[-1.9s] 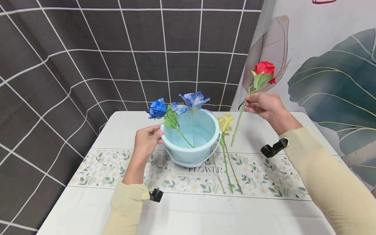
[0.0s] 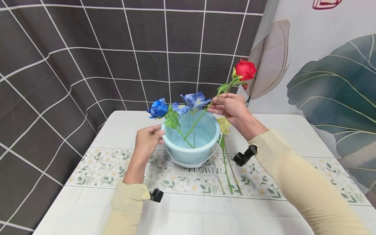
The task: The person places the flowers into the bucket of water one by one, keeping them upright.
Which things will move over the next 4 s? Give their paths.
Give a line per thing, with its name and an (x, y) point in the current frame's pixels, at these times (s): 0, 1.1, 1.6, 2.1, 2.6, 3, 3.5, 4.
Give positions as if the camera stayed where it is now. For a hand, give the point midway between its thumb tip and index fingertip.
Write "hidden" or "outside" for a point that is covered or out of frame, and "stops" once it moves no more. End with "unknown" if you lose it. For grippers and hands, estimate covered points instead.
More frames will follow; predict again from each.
red rose: (225, 89) (215, 103) (211, 104) (208, 106) (204, 107) stops
right hand: (216, 99) (208, 115) (205, 119) (201, 123) (199, 124) (198, 126) stops

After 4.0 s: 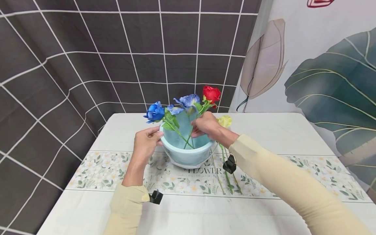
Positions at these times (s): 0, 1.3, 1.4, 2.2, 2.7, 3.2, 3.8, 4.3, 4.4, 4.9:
yellow iris: (225, 123) (225, 123) (225, 123) (225, 123) (225, 123) (225, 123) (225, 123) (225, 123) (225, 123) (223, 138)
right hand: (193, 126) (228, 100) (231, 101) (239, 114) (237, 122) (234, 131) (230, 140) (228, 143) (227, 144) (225, 145)

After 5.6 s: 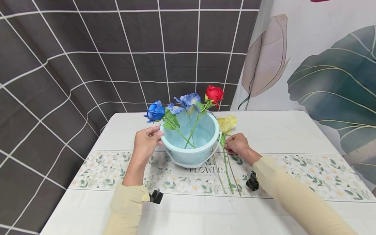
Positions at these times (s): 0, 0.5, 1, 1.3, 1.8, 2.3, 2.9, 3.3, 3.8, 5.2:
yellow iris: (226, 137) (227, 136) (229, 133) (231, 130) (235, 122) (238, 114) (240, 103) (241, 97) (242, 88) (223, 97)
right hand: (228, 145) (230, 143) (232, 139) (234, 136) (237, 128) (238, 120) (237, 110) (238, 104) (237, 94) (218, 106)

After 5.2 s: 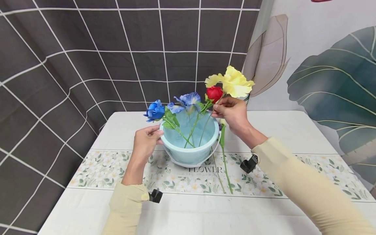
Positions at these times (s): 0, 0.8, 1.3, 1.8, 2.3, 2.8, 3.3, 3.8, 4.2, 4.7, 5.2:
yellow iris: (223, 97) (214, 108) (210, 112) (216, 111) (224, 109) (225, 113) stops
right hand: (218, 105) (211, 114) (209, 112) (215, 117) (227, 113) (226, 121) (224, 125) (225, 133) (230, 135) (238, 134) (239, 137)

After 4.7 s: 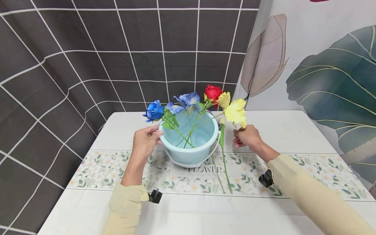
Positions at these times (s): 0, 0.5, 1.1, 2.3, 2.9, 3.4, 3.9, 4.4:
white tulip: (223, 153) (223, 153) (223, 153) (224, 152) (232, 149) (238, 145) (249, 135) (258, 118)
right hand: (238, 134) (239, 136) (231, 145) (228, 149) (236, 150) (241, 144) (253, 134) (261, 116)

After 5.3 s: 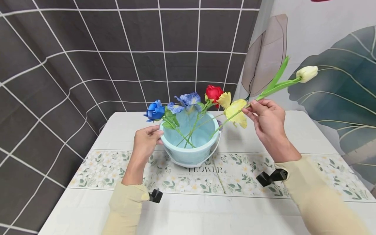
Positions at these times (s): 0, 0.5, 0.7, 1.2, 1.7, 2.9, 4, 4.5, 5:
white tulip: (254, 101) (234, 104) (227, 106) (218, 110) (213, 116) (211, 124) (216, 122) (215, 124) (215, 124)
right hand: (255, 101) (233, 105) (225, 107) (216, 114) (212, 120) (211, 130) (224, 114) (250, 100) (264, 107)

